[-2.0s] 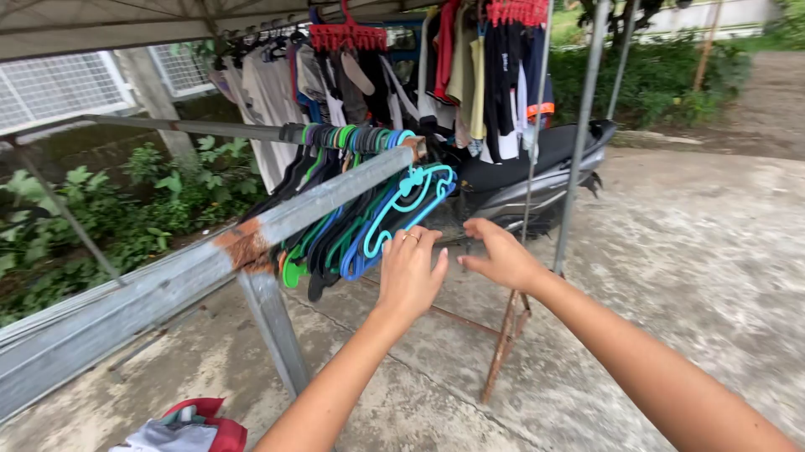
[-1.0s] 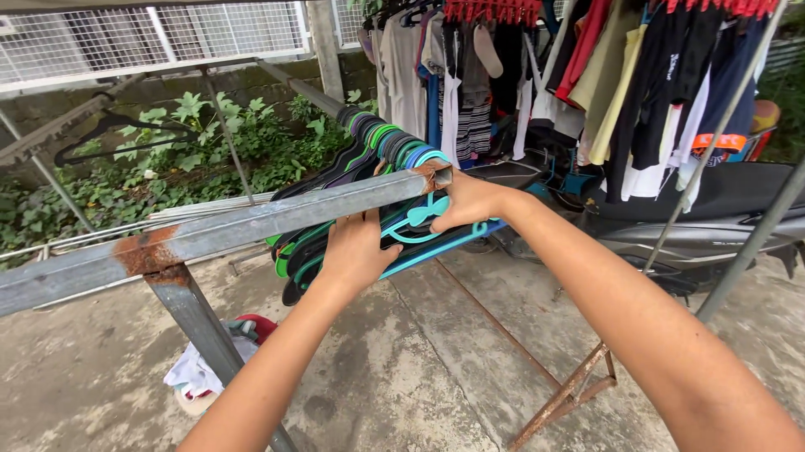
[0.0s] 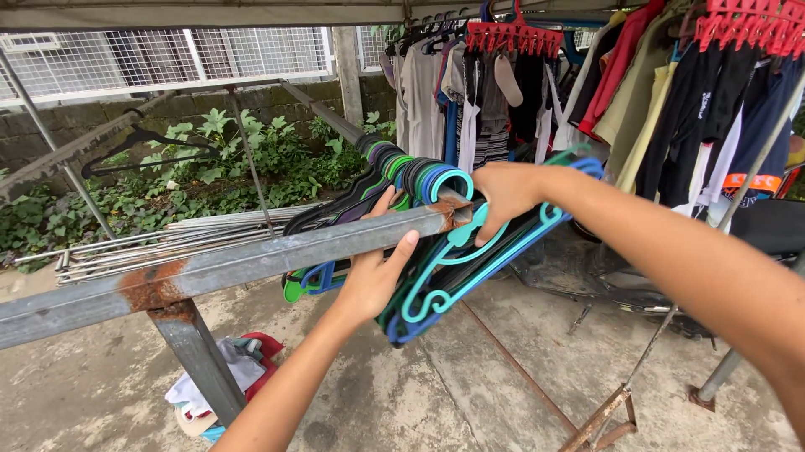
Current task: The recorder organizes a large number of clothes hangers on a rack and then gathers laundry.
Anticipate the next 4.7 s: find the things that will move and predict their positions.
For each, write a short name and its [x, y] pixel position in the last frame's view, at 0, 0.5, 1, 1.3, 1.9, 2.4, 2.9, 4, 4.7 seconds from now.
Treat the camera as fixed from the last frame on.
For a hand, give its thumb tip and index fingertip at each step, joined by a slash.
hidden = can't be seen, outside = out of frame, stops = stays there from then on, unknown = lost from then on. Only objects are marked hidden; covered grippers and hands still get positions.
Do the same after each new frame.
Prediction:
bunch of blue, teal and green hangers: [475, 245] [531, 157] [535, 293] [480, 377] outside outside outside [79, 300] [113, 233]
left hand: [415, 235]/[387, 189] [412, 237]/[380, 188] [459, 312]/[434, 280] [479, 379]/[436, 325] outside outside outside [98, 265]/[98, 271] [136, 211]/[135, 217]
right hand: [483, 245]/[470, 212] [541, 158]/[529, 117] [544, 310]/[530, 267] [478, 386]/[475, 323] outside outside outside [92, 293]/[123, 272] [105, 247]/[136, 222]

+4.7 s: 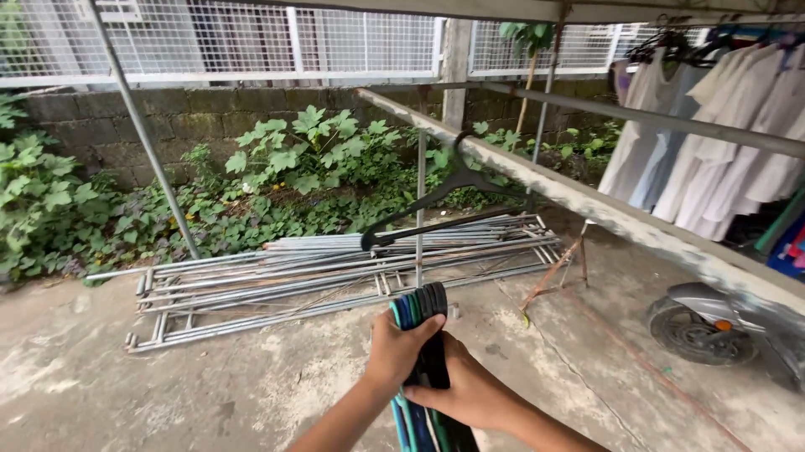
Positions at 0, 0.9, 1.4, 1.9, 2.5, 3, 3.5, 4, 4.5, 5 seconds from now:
bunch of blue, teal and green hangers: [424, 370] [282, 247] [325, 203] [352, 176] [366, 158] [365, 165] [362, 169] [354, 165] [330, 161] [304, 157]
bunch of black hangers: hidden [290, 238] [320, 190] [335, 157] [348, 141] [344, 140] [362, 149] [343, 134] stops
left hand: [439, 318]/[429, 324] [305, 206]/[303, 208] [346, 160]/[346, 163] [363, 130]/[365, 135] [374, 114]/[377, 119] [383, 124]/[387, 125] [381, 131]/[386, 132] [370, 138]/[376, 140] [343, 140]/[350, 142] [317, 139]/[323, 142]
right hand: [411, 399]/[430, 335] [276, 246]/[308, 217] [325, 191]/[349, 175] [360, 156]/[377, 149] [381, 141]/[395, 140] [390, 130]/[400, 136] [408, 135]/[407, 153] [403, 127]/[411, 104] [398, 126]/[411, 105] [389, 118]/[402, 111]

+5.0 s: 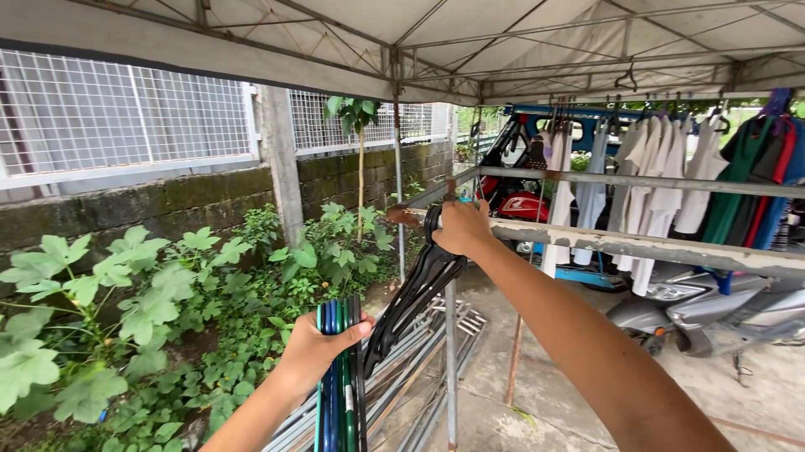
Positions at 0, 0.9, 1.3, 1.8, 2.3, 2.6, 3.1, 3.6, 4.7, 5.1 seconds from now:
bunch of blue, teal and green hangers: [340, 383] [397, 373] [597, 353] outside outside outside outside outside outside outside
single black hanger: outside outside outside outside outside outside outside [589, 349] [438, 285] [412, 279]
left hand: [367, 328]/[368, 324] [444, 323]/[436, 325] [661, 313]/[584, 321] outside/[769, 396] outside/[756, 399] [799, 413]/[741, 411] [695, 405]/[654, 408] [524, 416]/[493, 419] [459, 431]/[422, 442] [459, 429]/[420, 441]
right hand: [439, 234]/[451, 217] [450, 234]/[446, 196] [713, 213]/[722, 181] outside outside outside outside [572, 316]/[583, 344] [437, 251]/[435, 258] [429, 250]/[424, 250]

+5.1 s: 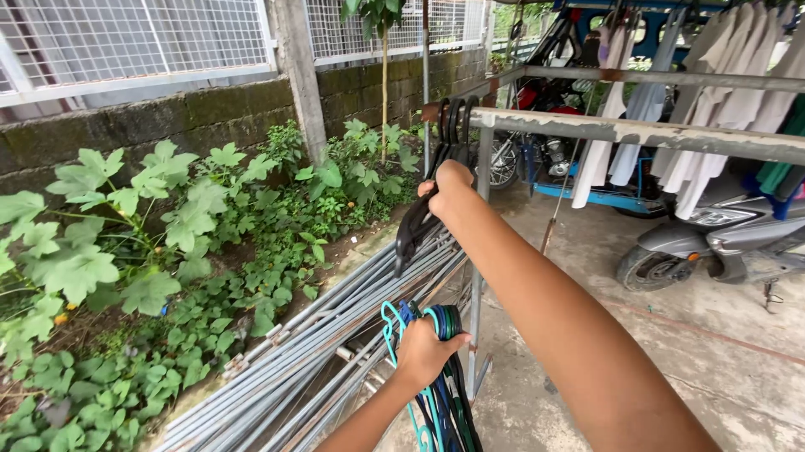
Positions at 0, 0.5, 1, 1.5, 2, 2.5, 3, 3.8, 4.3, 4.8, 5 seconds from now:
bunch of blue, teal and green hangers: [434, 377] [430, 390] [426, 369] [448, 377] [510, 394] [574, 419] [581, 437] [478, 380] [440, 355] [411, 342] [408, 343]
single black hanger: [430, 201] [442, 200] [433, 195] [446, 196] [429, 197] stops
bunch of dark green and black hangers: hidden hidden hidden hidden hidden [635, 437] outside [589, 251] [478, 189] [462, 191] [457, 190]
left hand: [470, 339]/[432, 348] [463, 342]/[425, 352] [459, 333]/[434, 341] [483, 342]/[469, 343] [532, 341]/[527, 335] [577, 354]/[580, 350] [586, 361]/[577, 347] [487, 328]/[484, 315] [464, 329]/[463, 317] [442, 337]/[442, 326] [440, 341]/[440, 328]
right hand: [448, 171]/[443, 171] [457, 189]/[460, 188] [439, 173]/[467, 133] [459, 206]/[472, 167] [533, 309]/[534, 328] [571, 406]/[563, 406] [607, 406]/[618, 420] [556, 201]/[552, 225] [472, 149]/[467, 167] [460, 160]/[454, 178] [458, 162]/[449, 177]

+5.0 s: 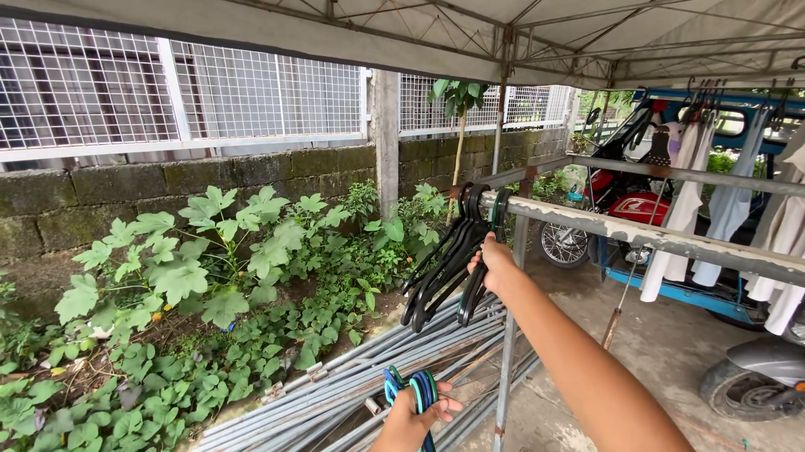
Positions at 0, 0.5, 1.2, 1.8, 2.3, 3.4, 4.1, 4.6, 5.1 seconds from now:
bunch of blue, teal and green hangers: [413, 399] [418, 409] outside outside outside [502, 314] [493, 266] [502, 264] [508, 270]
bunch of dark green and black hangers: [484, 260] [468, 260] stops
left hand: [443, 404]/[447, 391] [449, 415]/[453, 400] [557, 429]/[567, 440] outside [641, 436]/[616, 432] [527, 249]/[501, 214] [528, 207]/[515, 184] [527, 199]/[524, 190] [511, 209]/[531, 197]
right hand: [492, 234]/[481, 246] [470, 237]/[462, 247] [538, 383]/[517, 361] outside outside/[610, 431] [534, 250]/[518, 224] [530, 205]/[521, 192] [533, 202]/[529, 191] [538, 210]/[548, 204]

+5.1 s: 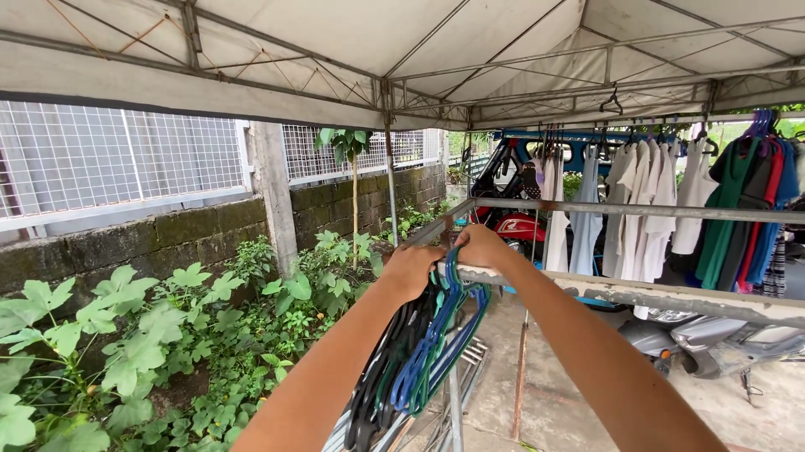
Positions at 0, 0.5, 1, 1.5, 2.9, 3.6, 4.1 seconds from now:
left hand: [430, 263]/[447, 248] [443, 268]/[444, 242] [421, 274]/[416, 241] [414, 273]/[417, 239] outside unknown
right hand: [454, 258]/[461, 250] [469, 253]/[471, 245] [463, 280]/[470, 264] [453, 282]/[455, 246] unknown

